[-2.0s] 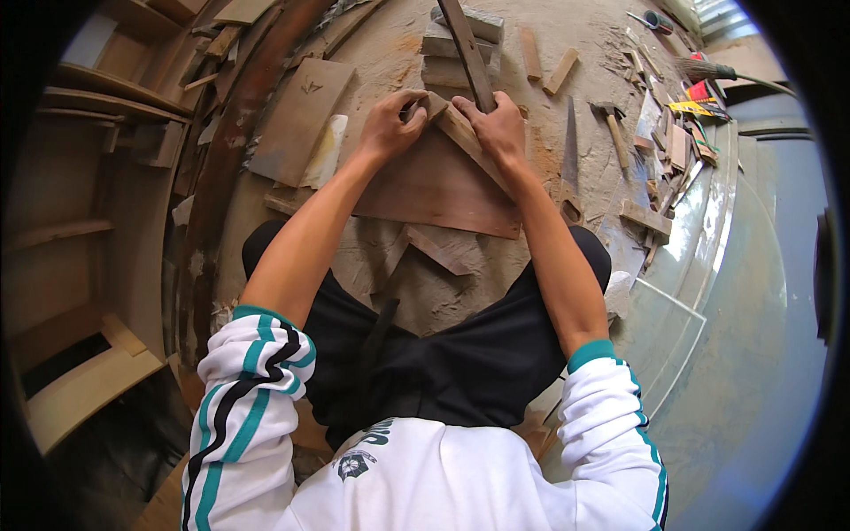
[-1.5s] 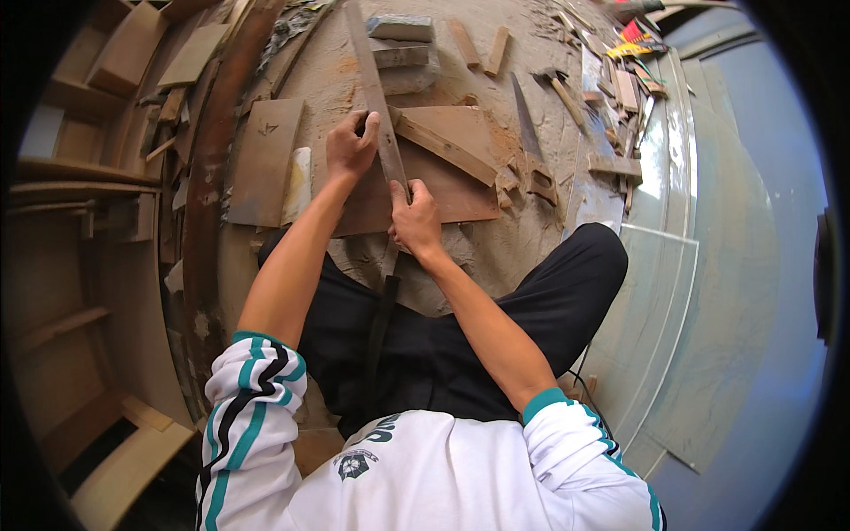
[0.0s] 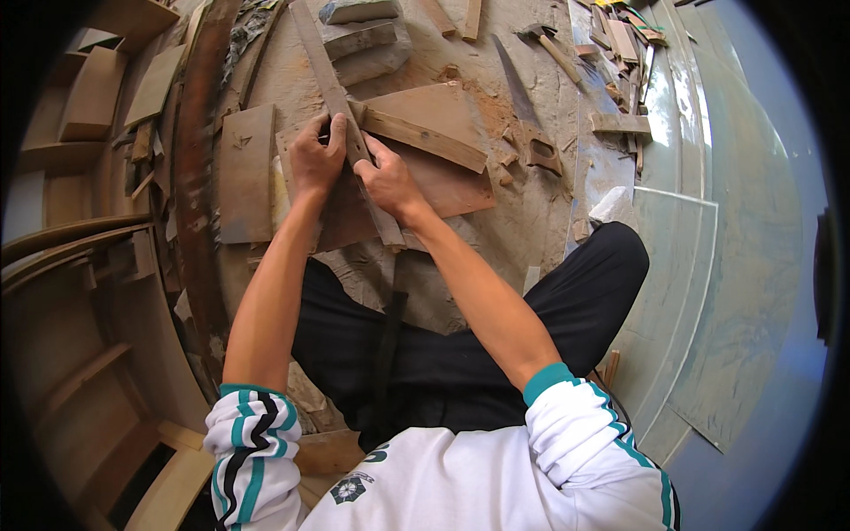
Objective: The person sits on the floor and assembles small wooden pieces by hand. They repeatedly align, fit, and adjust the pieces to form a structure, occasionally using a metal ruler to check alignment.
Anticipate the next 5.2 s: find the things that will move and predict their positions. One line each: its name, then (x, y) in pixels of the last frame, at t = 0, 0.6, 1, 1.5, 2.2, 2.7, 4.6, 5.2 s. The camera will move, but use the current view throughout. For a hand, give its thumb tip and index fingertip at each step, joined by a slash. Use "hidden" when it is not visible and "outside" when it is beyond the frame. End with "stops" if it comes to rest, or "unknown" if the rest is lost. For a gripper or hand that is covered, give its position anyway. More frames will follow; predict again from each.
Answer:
long wooden strip: (345, 122) (346, 117) (344, 113) (342, 121) (337, 121) (450, 67) (392, 68) (391, 64)
short wooden block: (356, 112) (364, 110) (363, 112) (356, 113) (355, 114) (353, 119) (360, 134) (356, 121)
left hand: (342, 115)/(334, 114) (346, 115)/(340, 116) (343, 116)/(338, 117) (337, 118)/(334, 123) (336, 120)/(331, 122) (362, 125)/(342, 103) (371, 149)/(346, 121) (351, 124)/(344, 114)
right hand: (360, 162)/(358, 134) (365, 160)/(358, 131) (365, 164)/(360, 136) (358, 169)/(362, 141) (358, 169)/(365, 136) (443, 106)/(450, 88) (404, 140)/(420, 115) (394, 113)/(411, 101)

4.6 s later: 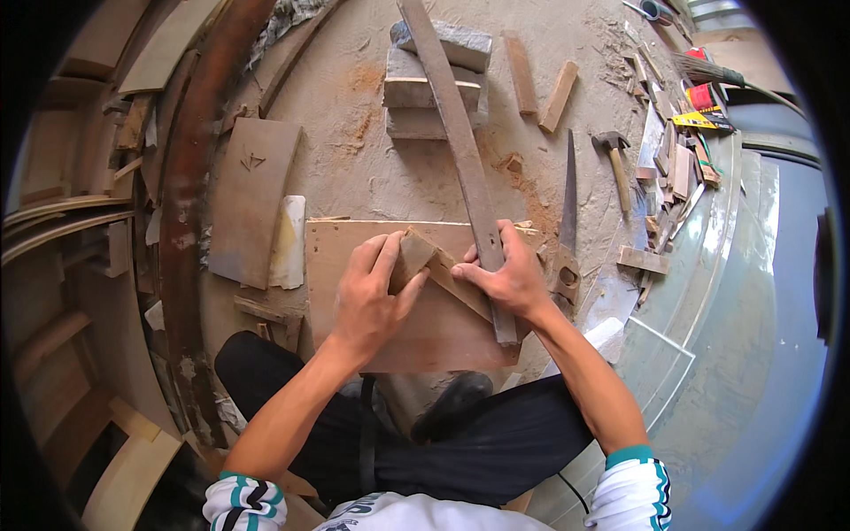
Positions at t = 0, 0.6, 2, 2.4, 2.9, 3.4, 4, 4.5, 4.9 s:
long wooden strip: (470, 166) (474, 166) (393, 248) (392, 245) (402, 243) (402, 241) (400, 243) stops
short wooden block: (413, 254) (412, 234) (410, 218) (409, 220) (419, 228) (421, 228) (418, 223) stops
left hand: (419, 274)/(402, 233) (406, 240)/(399, 215) (390, 225)/(380, 215) (391, 225)/(378, 217) (402, 236)/(391, 226) (405, 237)/(396, 226) (400, 232)/(387, 210) (394, 231)/(382, 217) (395, 232)/(384, 217)
right hand: (457, 271)/(480, 237) (458, 235)/(476, 215) (399, 300)/(417, 250) (401, 300)/(415, 258) (406, 299)/(418, 260) (411, 302)/(422, 264) (405, 297)/(416, 259) (402, 304)/(412, 265) (404, 304)/(413, 267)

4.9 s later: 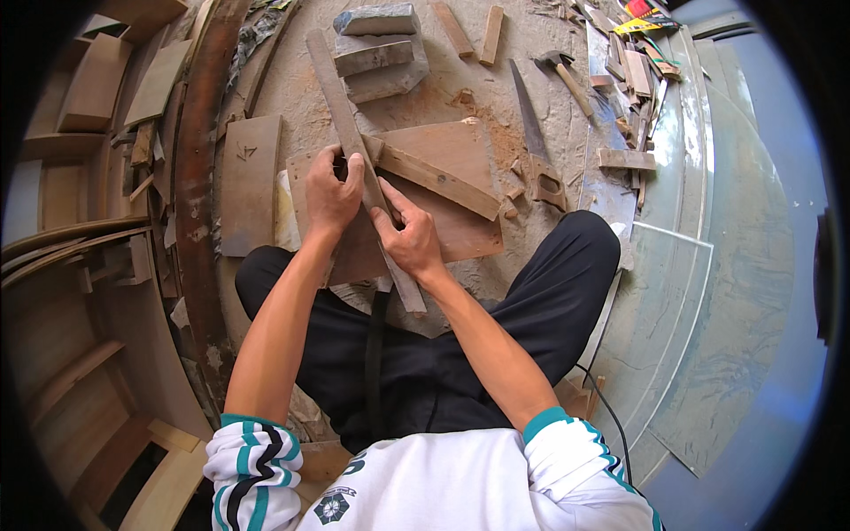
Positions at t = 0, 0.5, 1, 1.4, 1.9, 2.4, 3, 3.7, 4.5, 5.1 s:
right hand: (376, 213)/(380, 184) (376, 212)/(382, 181) (383, 206)/(382, 171) (386, 203)/(379, 173) (386, 198)/(378, 171) (382, 197)/(375, 168) (380, 198)/(375, 168) (383, 197)/(374, 169) (380, 200)/(380, 169) (381, 208)/(385, 171)

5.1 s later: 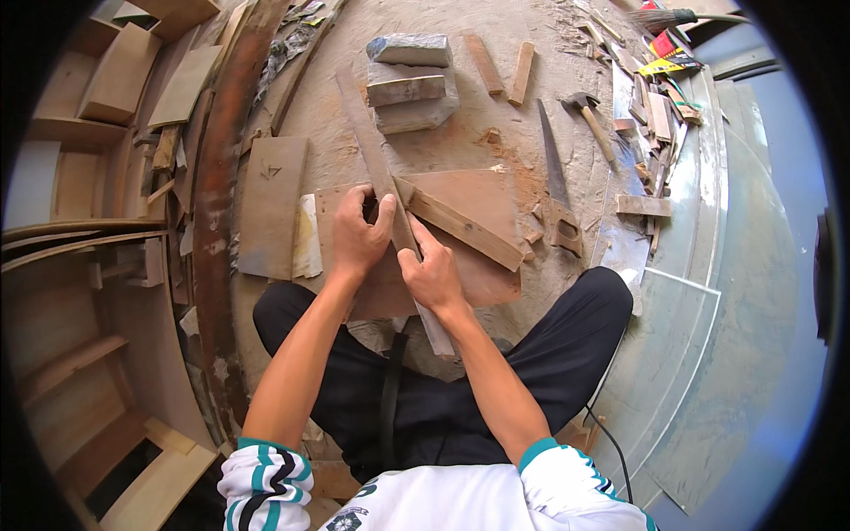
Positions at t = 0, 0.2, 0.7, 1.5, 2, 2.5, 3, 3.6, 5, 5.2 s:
long wooden strip: (390, 207) (393, 209) (390, 202) (387, 211) (368, 217) (363, 215) (380, 205) (377, 205) (393, 204) (395, 203)
short wooden block: (404, 190) (406, 191) (403, 190) (397, 189) (376, 185) (371, 189) (394, 197) (389, 193) (403, 183) (406, 184)
left hand: (391, 197)/(380, 196) (393, 199)/(381, 195) (393, 201)/(380, 194) (385, 196)/(372, 189) (365, 189)/(354, 184) (360, 193)/(348, 186) (377, 204)/(365, 196) (373, 201)/(364, 191) (386, 192)/(372, 186) (390, 190)/(379, 186)
right hand: (407, 250)/(412, 212) (407, 250)/(412, 215) (407, 195)/(402, 171) (541, 153)/(535, 149) (525, 239)/(522, 237) (502, 210)/(495, 208) (478, 175)/(474, 179) (502, 167)/(502, 172) (604, 136)/(601, 129) (531, 151)/(520, 153)

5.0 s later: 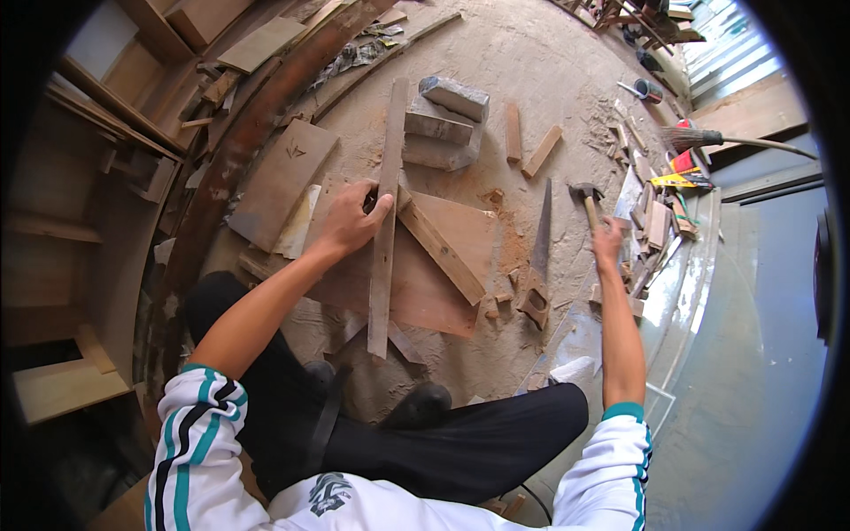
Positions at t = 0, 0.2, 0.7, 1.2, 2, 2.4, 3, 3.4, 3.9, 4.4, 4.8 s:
small thin marking stick: hidden (518, 224) (417, 229) (421, 235) (410, 197) hidden hidden hidden hidden hidden hidden
left hand: (386, 198)/(375, 192) (389, 198)/(381, 195) (398, 194)/(390, 190) (388, 193)/(384, 187) (393, 193)/(386, 186) (391, 193)/(387, 188) (388, 194)/(386, 181) (390, 196)/(383, 161) stops
right hand: (596, 226)/(596, 220) (523, 210)/(512, 210) (388, 242)/(414, 225) (412, 226)/(412, 229) (413, 202)/(418, 202) (405, 200)/(413, 202) (402, 202)/(409, 202) (418, 242)/(429, 242) (372, 271)/(395, 260) (370, 279)/(399, 255) (371, 279)/(401, 254)

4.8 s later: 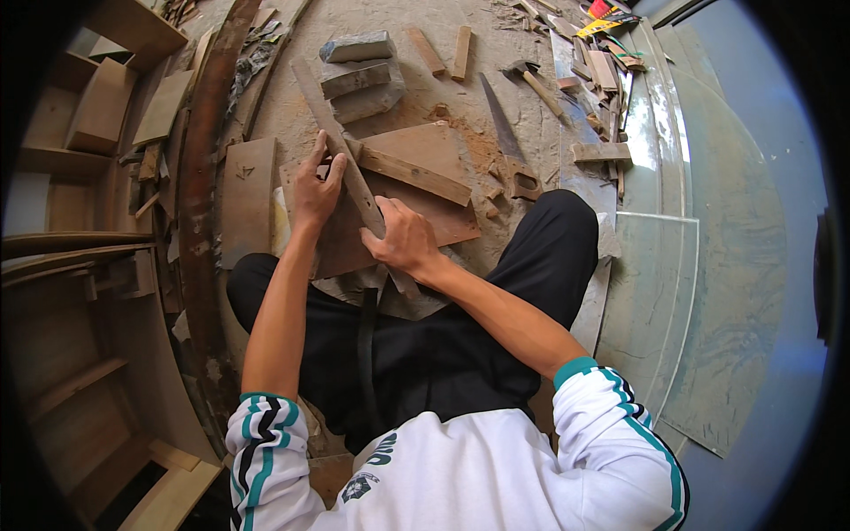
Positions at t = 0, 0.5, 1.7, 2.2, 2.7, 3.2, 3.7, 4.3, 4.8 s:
small thin marking stick: hidden hidden (384, 207) (383, 205) (383, 205) (400, 187) (404, 197) (376, 165) (352, 137)
right hand: (364, 232)/(378, 198) (359, 234)/(378, 199) (369, 250)/(381, 213) (370, 248)/(379, 211) (372, 248)/(381, 211) (407, 201)/(400, 191) (401, 207)/(394, 198) (376, 166)/(379, 165) (353, 139)/(360, 143)

